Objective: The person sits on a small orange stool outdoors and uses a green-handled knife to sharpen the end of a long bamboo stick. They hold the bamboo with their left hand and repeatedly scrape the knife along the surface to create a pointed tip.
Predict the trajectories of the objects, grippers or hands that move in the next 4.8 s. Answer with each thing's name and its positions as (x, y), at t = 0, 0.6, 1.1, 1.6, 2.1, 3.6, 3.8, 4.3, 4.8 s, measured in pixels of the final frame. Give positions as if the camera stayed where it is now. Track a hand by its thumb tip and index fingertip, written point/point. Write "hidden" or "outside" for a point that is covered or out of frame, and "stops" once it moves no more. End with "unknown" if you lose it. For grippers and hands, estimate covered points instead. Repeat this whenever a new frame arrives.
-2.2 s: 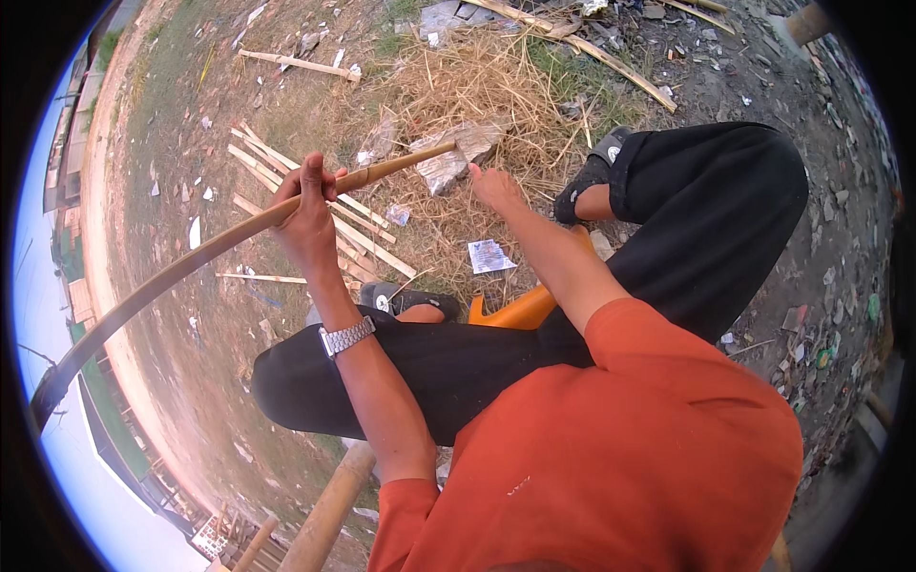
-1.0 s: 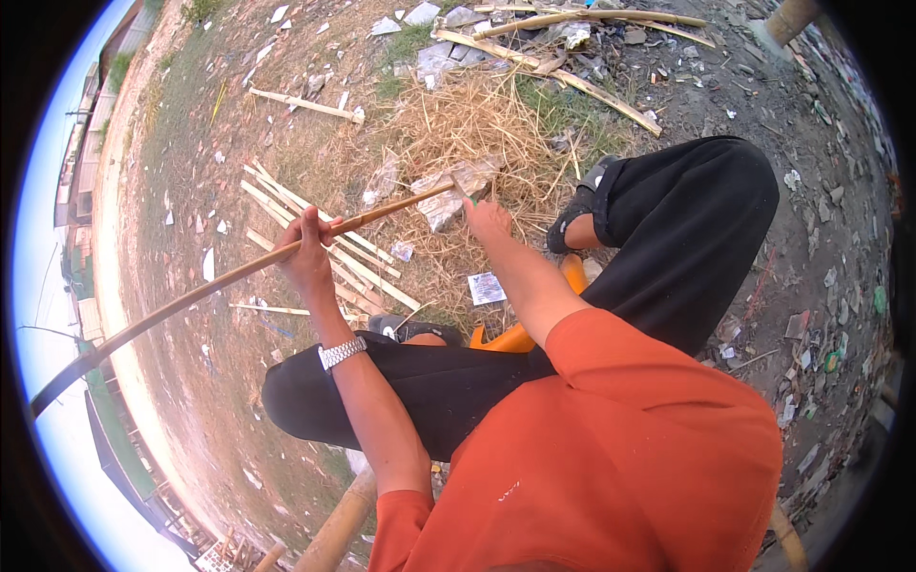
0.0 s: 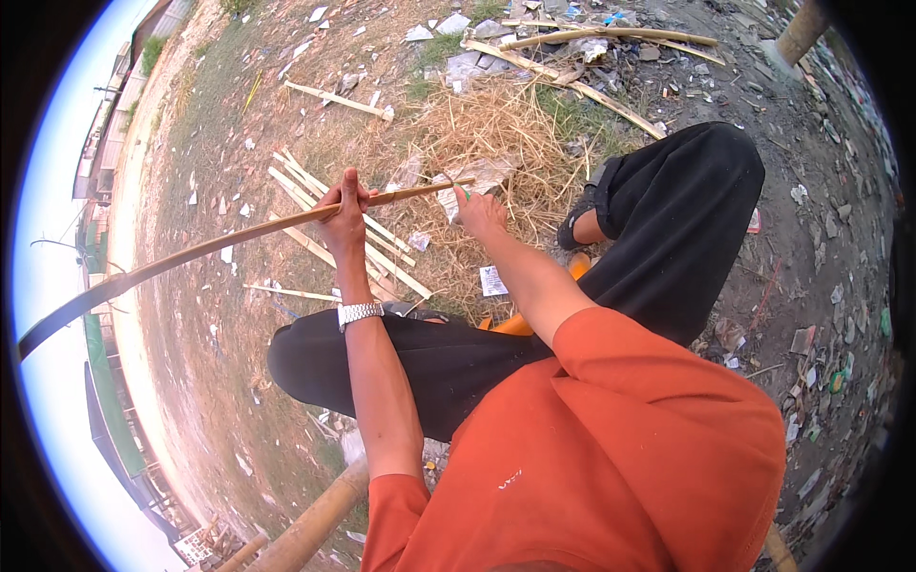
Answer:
green-handled knife: (462, 192) (481, 187) (479, 192) (481, 195) (481, 200) hidden hidden (605, 62) (607, 103)
long narrow bamboo strip: (303, 217) (316, 198) (311, 211) (324, 198) (309, 214) (236, 213) (254, 227) (312, 262) (312, 262)
left hand: (350, 171)/(366, 196) (371, 148)/(379, 174) (357, 164)/(369, 183) (377, 154)/(385, 173) (358, 163)/(371, 182) (247, 198)/(252, 217) (260, 221)/(250, 244) (368, 254)/(348, 262) (403, 279)/(390, 284)
right hand: (459, 187)/(473, 211) (474, 184)/(493, 202) (482, 179)/(478, 208) (482, 200)/(495, 212) (482, 196)/(489, 215) (631, 23)/(651, 43) (611, 20)/(635, 40) (605, 74)/(620, 72) (613, 114)/(614, 109)

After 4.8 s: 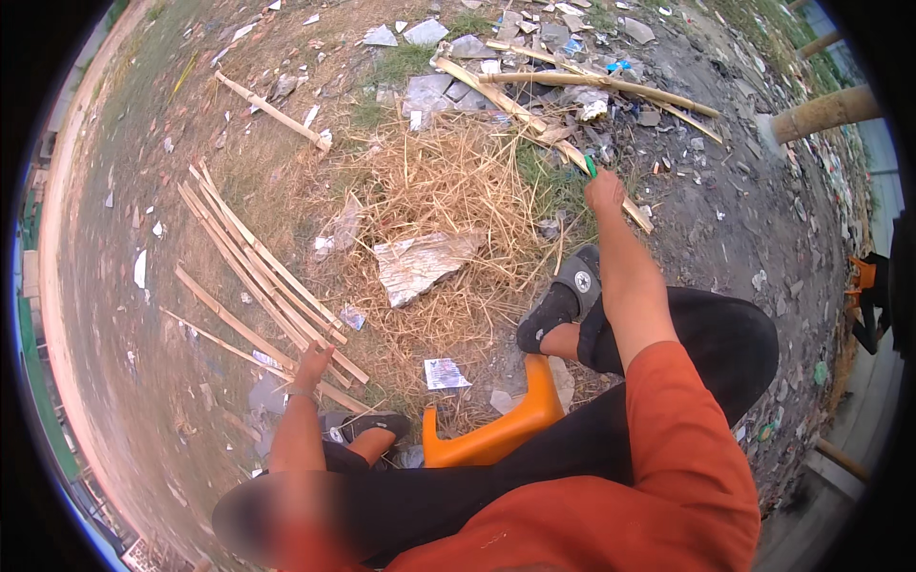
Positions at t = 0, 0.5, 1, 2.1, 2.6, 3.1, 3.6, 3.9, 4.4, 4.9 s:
green-handled knife: (591, 166) (590, 160) (734, 63) (347, 317) (478, 292) (484, 316) (426, 341) (409, 349) (385, 364) (363, 331)
wide split bamboo stick: (551, 136) (538, 127) (689, 70) (161, 257) (156, 276) (204, 267) (283, 293) (248, 318) (231, 337) (240, 337)
left hand: (333, 344)/(318, 343) (330, 317)/(316, 315) (254, 290)/(242, 281) (68, 330)/(88, 311) (79, 413)/(102, 362) (131, 394)/(153, 355) (185, 393)/(232, 363) (127, 438)/(163, 393) (127, 479)/(168, 430) (117, 469)/(170, 435)
right hand: (596, 182)/(597, 173) (596, 181)/(602, 168) (724, 60)/(722, 57) (347, 331)/(354, 309) (455, 318)/(470, 323) (460, 336)/(468, 331) (439, 365)/(437, 342) (426, 380)/(424, 356) (399, 400)/(405, 383) (381, 360)/(396, 350)

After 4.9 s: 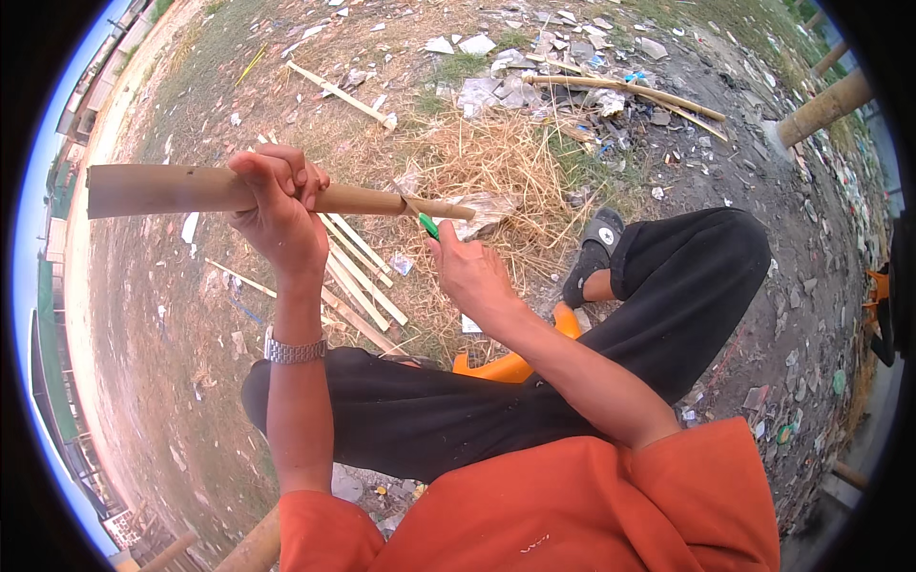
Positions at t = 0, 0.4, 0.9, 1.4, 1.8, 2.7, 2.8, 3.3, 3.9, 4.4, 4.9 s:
green-handled knife: (426, 223) (477, 204) (431, 222) (428, 218) (453, 224) (497, 227) (464, 206) (444, 230) (466, 228) (478, 230) (454, 200)
wide split bamboo stick: (332, 197) (341, 189) (346, 204) (327, 207) (322, 213) (339, 196) (328, 195) (335, 208) (351, 201) (355, 205) (320, 193)
left hand: (231, 166)/(278, 191) (237, 152)/(282, 184) (238, 163)/(268, 218) (224, 158)/(249, 216) (237, 157)/(261, 208) (252, 140)/(284, 187) (235, 140)/(270, 184) (223, 173)/(269, 209) (227, 170)/(276, 206) (221, 183)/(272, 219) (222, 138)/(246, 192)
right hand: (437, 247)/(449, 245) (491, 218)/(495, 235) (441, 231)/(453, 259) (434, 232)/(449, 243) (458, 221)/(457, 253) (498, 227)/(504, 245) (475, 213)/(475, 232) (448, 229)/(456, 265) (468, 231)/(473, 261) (481, 231)/(490, 250) (463, 205)/(468, 238)

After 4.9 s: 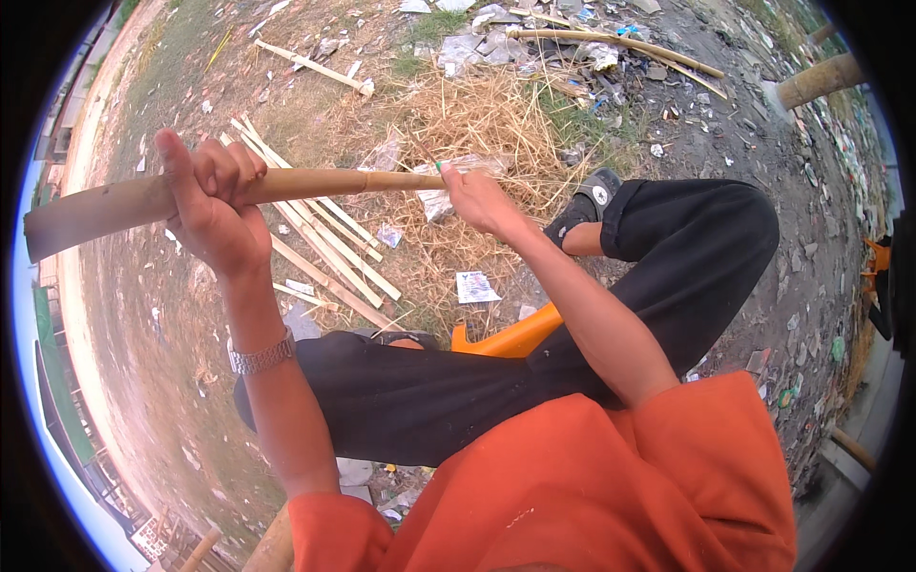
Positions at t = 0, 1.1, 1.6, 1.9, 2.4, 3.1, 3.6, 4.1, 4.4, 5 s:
green-handled knife: (439, 167) (475, 214) (403, 194) (392, 197) (404, 206) (451, 196) (476, 194) (419, 210) (420, 204) (430, 215)
wide split bamboo stick: (281, 184) (301, 214) (298, 205) (288, 209) (277, 213) (299, 201) (285, 200) (295, 217) (298, 218) (287, 207)
left hand: (161, 145)/(198, 198) (190, 170)/(225, 237) (182, 167)/(220, 225) (171, 175)/(209, 232) (168, 175)/(204, 233) (165, 176)/(204, 233) (151, 185)/(186, 237) (197, 183)/(218, 245) (203, 184)/(221, 242) (188, 164)/(206, 221)
right hand: (450, 172)/(458, 206) (469, 208)/(481, 231) (420, 206)/(427, 240) (407, 213)/(421, 241) (422, 220)/(432, 249) (459, 201)/(467, 228) (477, 195)/(489, 212) (428, 216)/(436, 256) (430, 218)/(437, 251) (438, 220)/(448, 258)

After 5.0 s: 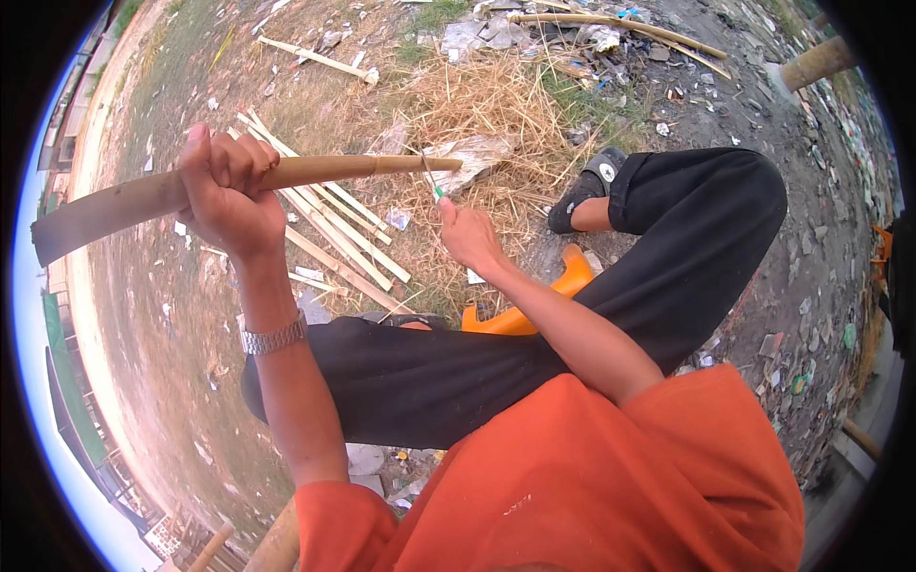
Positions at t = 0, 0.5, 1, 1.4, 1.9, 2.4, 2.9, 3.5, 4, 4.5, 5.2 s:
green-handled knife: (437, 192) (444, 179) (428, 178) (434, 181) (448, 178) (467, 182) (471, 151) (405, 183) (403, 190) (513, 186) (422, 181)
wide split bamboo stick: (292, 172) (292, 170) (281, 201) (278, 213) (285, 205) (288, 205) (285, 205) (279, 209) (281, 220) (270, 224) (283, 200)
left hand: (197, 131)/(213, 186) (197, 131)/(213, 188) (183, 180)/(207, 230) (183, 204)/(211, 253) (179, 203)/(211, 255) (175, 205)/(208, 255) (173, 204)/(203, 254) (182, 211)/(209, 259) (182, 223)/(213, 266) (177, 211)/(206, 252) (183, 187)/(212, 236)
right hand: (445, 196)/(456, 235) (449, 185)/(460, 225) (437, 180)/(457, 219) (442, 186)/(465, 220) (452, 181)/(471, 210) (476, 186)/(487, 206) (475, 160)/(479, 196) (419, 189)/(443, 225) (418, 200)/(437, 217) (504, 183)/(517, 207) (438, 188)/(454, 217)

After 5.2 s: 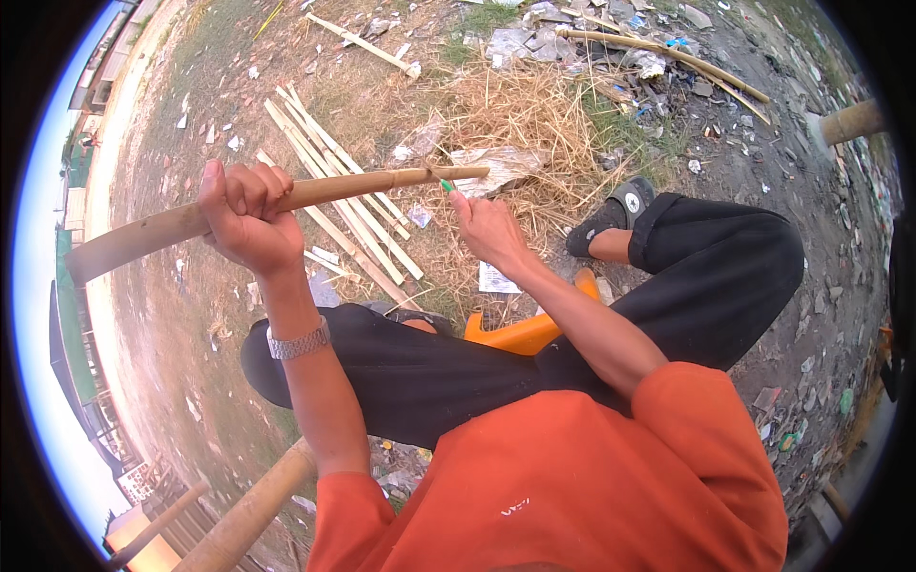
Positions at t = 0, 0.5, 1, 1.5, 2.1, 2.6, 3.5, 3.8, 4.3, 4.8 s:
green-handled knife: (447, 186) (465, 181) (494, 184) (466, 168) (448, 201) (468, 198) (451, 196) (460, 196) (462, 193) (485, 196)
wide split bamboo stick: (305, 193) (311, 195) (327, 206) (313, 216) (329, 216) (330, 206) (324, 201) (318, 201) (317, 198) (315, 193)
left hand: (209, 168)/(232, 217) (211, 173)/(233, 224) (223, 186)/(244, 238) (221, 211)/(241, 254) (244, 205)/(258, 248) (236, 192)/(251, 238) (232, 180)/(246, 230) (232, 182)/(246, 229) (230, 175)/(247, 223) (222, 172)/(240, 220)
right hand: (461, 195)/(473, 225) (476, 190)/(490, 215) (498, 186)/(510, 205) (478, 174)/(499, 205) (465, 212)/(476, 246) (477, 208)/(489, 248) (460, 207)/(473, 245) (462, 203)/(473, 237) (468, 207)/(480, 232) (489, 200)/(499, 227)

